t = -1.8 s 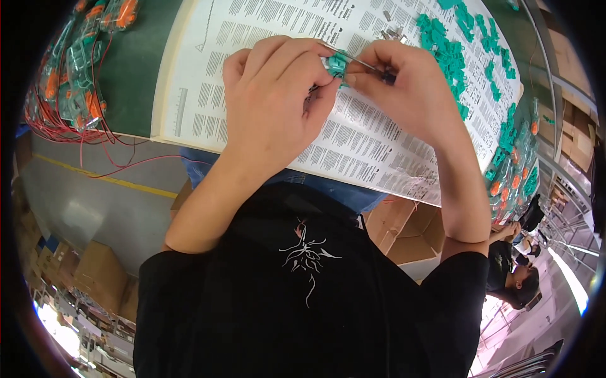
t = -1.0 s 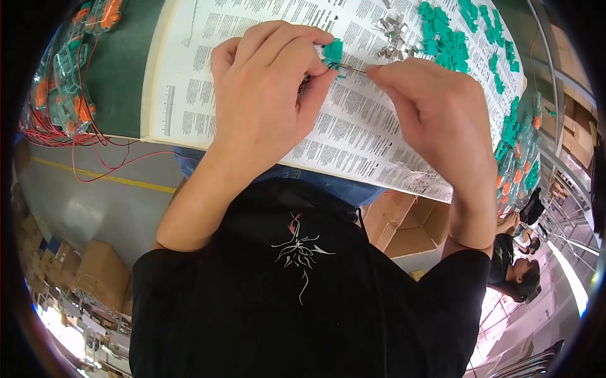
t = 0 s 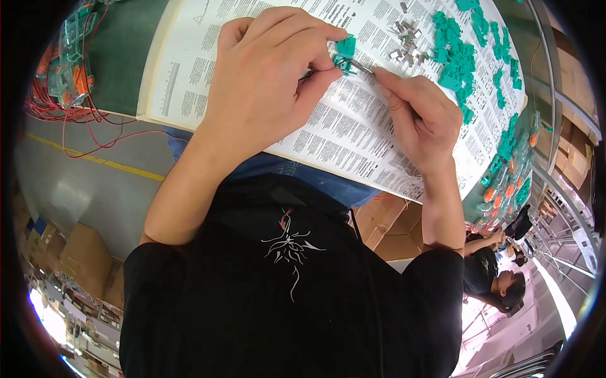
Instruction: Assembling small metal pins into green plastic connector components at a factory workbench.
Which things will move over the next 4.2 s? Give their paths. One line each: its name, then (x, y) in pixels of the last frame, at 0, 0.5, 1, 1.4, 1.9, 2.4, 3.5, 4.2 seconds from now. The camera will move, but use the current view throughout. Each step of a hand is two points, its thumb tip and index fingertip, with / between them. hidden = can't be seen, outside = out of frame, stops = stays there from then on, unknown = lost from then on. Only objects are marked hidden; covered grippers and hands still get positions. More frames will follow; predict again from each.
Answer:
small black-handled screwdriver: (367, 71) (360, 65) (368, 68) (376, 76) (386, 87) (353, 85) (369, 84) (449, 144)
green plastic connector: (345, 54) (344, 52) (347, 53) (343, 46) (351, 58) (337, 59) (341, 55) (364, 107)
thin red wire: (128, 135) (128, 139) (127, 137) (120, 149) hidden hidden (234, 91) (392, 178)
left hand: (328, 71)/(315, 73) (326, 70)/(313, 71) (328, 71)/(315, 71) (325, 69)/(315, 67) (324, 69)/(319, 63) (310, 65)/(314, 64) (325, 55)/(301, 63) (348, 131)/(384, 80)
right hand: (384, 90)/(376, 75) (393, 88)/(373, 69) (404, 91)/(381, 72) (391, 98)/(373, 78) (368, 87)/(377, 79) (351, 89)/(352, 74) (355, 79)/(357, 58) (374, 152)/(405, 98)

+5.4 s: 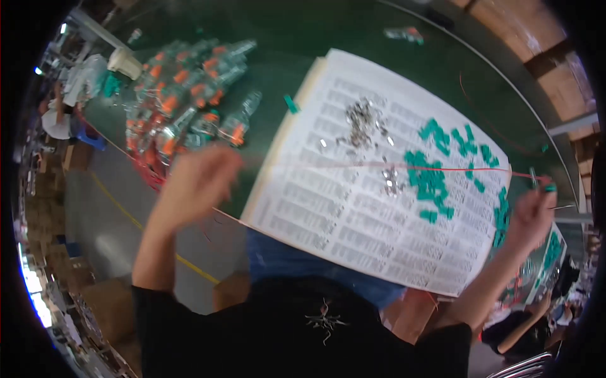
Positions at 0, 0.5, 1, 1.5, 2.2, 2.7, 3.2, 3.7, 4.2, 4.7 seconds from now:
small black-handled screwdriver: (557, 208) hidden hidden hidden (270, 181) (198, 244) (461, 366) (312, 317) (378, 254) (423, 198)
green plastic connector: (547, 186) (541, 141) (541, 141) (541, 141) (541, 141) hidden hidden hidden hidden hidden
thin red wire: (407, 167) (479, 130) (479, 130) (479, 130) (479, 130) hidden hidden hidden hidden hidden
thin red wire: hidden hidden hidden hidden hidden hidden (295, 304) (312, 285) (380, 172) (344, 219)
clear plastic housing with orange insert: hidden (198, 6) (216, 69) (209, 33) (199, 138) hidden hidden hidden hidden hidden
left hand: (235, 169)/(236, 168) outside (214, 100)/(206, 77) (220, 28)/(209, 15) (199, 157)/(181, 156) (98, 104)/(129, 100) unknown
right hand: (547, 195)/(540, 184) (522, 70)/(518, 71) (426, 97)/(423, 87) (228, 161)/(222, 144) (248, 198)/(244, 182) (177, 257)/(174, 225) (442, 366)/(431, 367) (349, 308)/(356, 299) (343, 255)/(347, 247) (381, 195)/(382, 185)

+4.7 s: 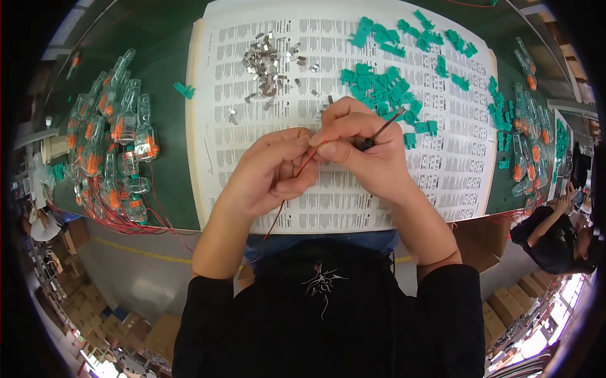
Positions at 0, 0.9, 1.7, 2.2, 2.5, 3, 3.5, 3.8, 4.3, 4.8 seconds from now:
small black-handled screwdriver: (381, 130) (372, 131) (333, 177) (327, 81) (331, 81) (367, 110) (366, 116) (364, 119) (365, 121) (369, 123)
thin red wire: (286, 197) (308, 153) (303, 170) (283, 159) (251, 240) (285, 155) (285, 163) (282, 163) (301, 143) (308, 146)
small metal contact clip: hidden hidden hidden hidden (308, 84) (323, 124) (319, 130) stops
left hand: (299, 138)/(312, 152) (305, 151)/(303, 147) (295, 167)/(294, 163) (272, 159)/(281, 156) (271, 152)/(275, 147) (302, 139)/(297, 131) (306, 145)/(292, 138) (305, 145)/(289, 141) (311, 145)/(292, 146) (316, 151)/(295, 151)
right hand: (321, 147)/(318, 134) (312, 147)/(311, 143) (309, 170)/(313, 172) (324, 98)/(325, 86) (318, 94)/(315, 84) (333, 127)/(328, 118) (326, 134)/(329, 126) (324, 137)/(327, 131) (320, 140)/(325, 131) (322, 144)/(328, 134)

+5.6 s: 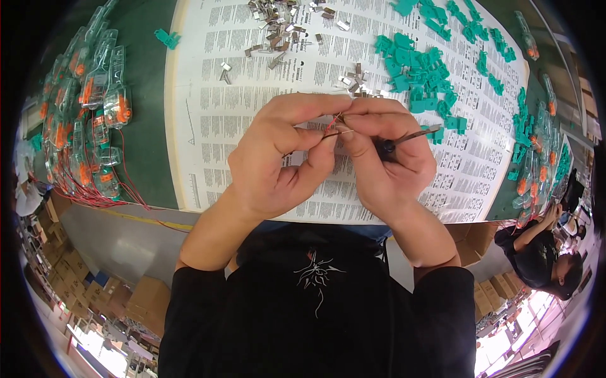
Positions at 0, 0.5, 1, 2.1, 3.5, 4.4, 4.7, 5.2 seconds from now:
small black-handled screwdriver: (402, 140) (394, 144) (437, 146) (374, 183) (356, 158) (341, 152) (333, 157) (346, 133)
thin red wire: (327, 132) (319, 135) (267, 175) (278, 205) (176, 253) (253, 238) stops
green plastic connector: (435, 135) (435, 135) (427, 135) (321, 163) (325, 138) stops
small metal contact clip: (339, 118) (334, 134) (282, 171) (317, 196) hidden hidden hidden hidden
left hand: (337, 137)/(313, 134) (323, 146)/(303, 144) (277, 176)/(257, 170) (305, 202)/(299, 191) (274, 188)/(273, 189) (309, 159)/(308, 155) stops
right hand: (343, 129)/(350, 124) (340, 145)/(352, 135) (433, 148)/(433, 132) (319, 195)/(327, 184) (332, 161)/(339, 143) (341, 157)/(340, 149) (339, 159)/(339, 153) (343, 155)/(350, 149)

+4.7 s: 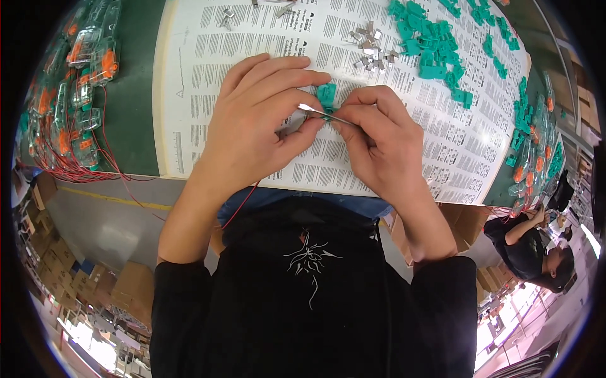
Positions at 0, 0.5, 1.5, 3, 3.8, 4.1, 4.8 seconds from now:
small black-handled screwdriver: (335, 118) (350, 95) (360, 122) (347, 122) (363, 121) (361, 125) (343, 119)
right hand: (341, 122)/(342, 114) (345, 118)/(353, 112) (388, 135)/(373, 124) (382, 135)/(368, 129) (374, 123)/(366, 117) (375, 129)/(364, 119) (378, 126)/(368, 123)

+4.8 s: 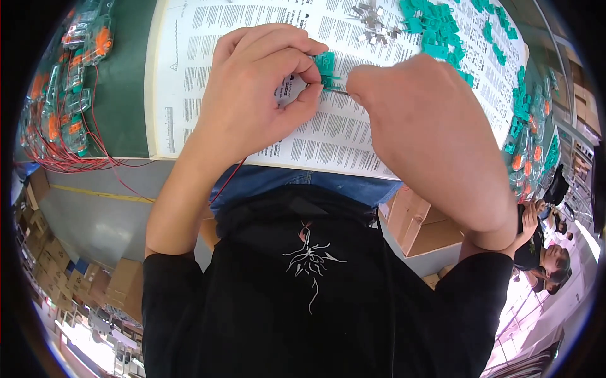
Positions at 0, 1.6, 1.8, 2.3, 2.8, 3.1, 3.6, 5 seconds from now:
small black-handled screwdriver: (345, 93) (346, 86) (323, 83) outside outside outside (369, 49) (368, 54)
thin red wire: (228, 181) (130, 199) (126, 197) (123, 203) (124, 205) (126, 206) (232, 179) (233, 175)
left hand: (302, 88)/(303, 81) (305, 84)/(302, 80) (311, 94)/(312, 78) (309, 90)/(308, 87) (310, 88)/(306, 86) (311, 89)/(308, 87) (313, 84)/(307, 83) (316, 86)/(310, 83)
right hand: (381, 101)/(371, 97) (368, 95)/(366, 88) (312, 96)/(318, 86) outside outside outside (349, 73)/(347, 56) (343, 76)/(344, 59)

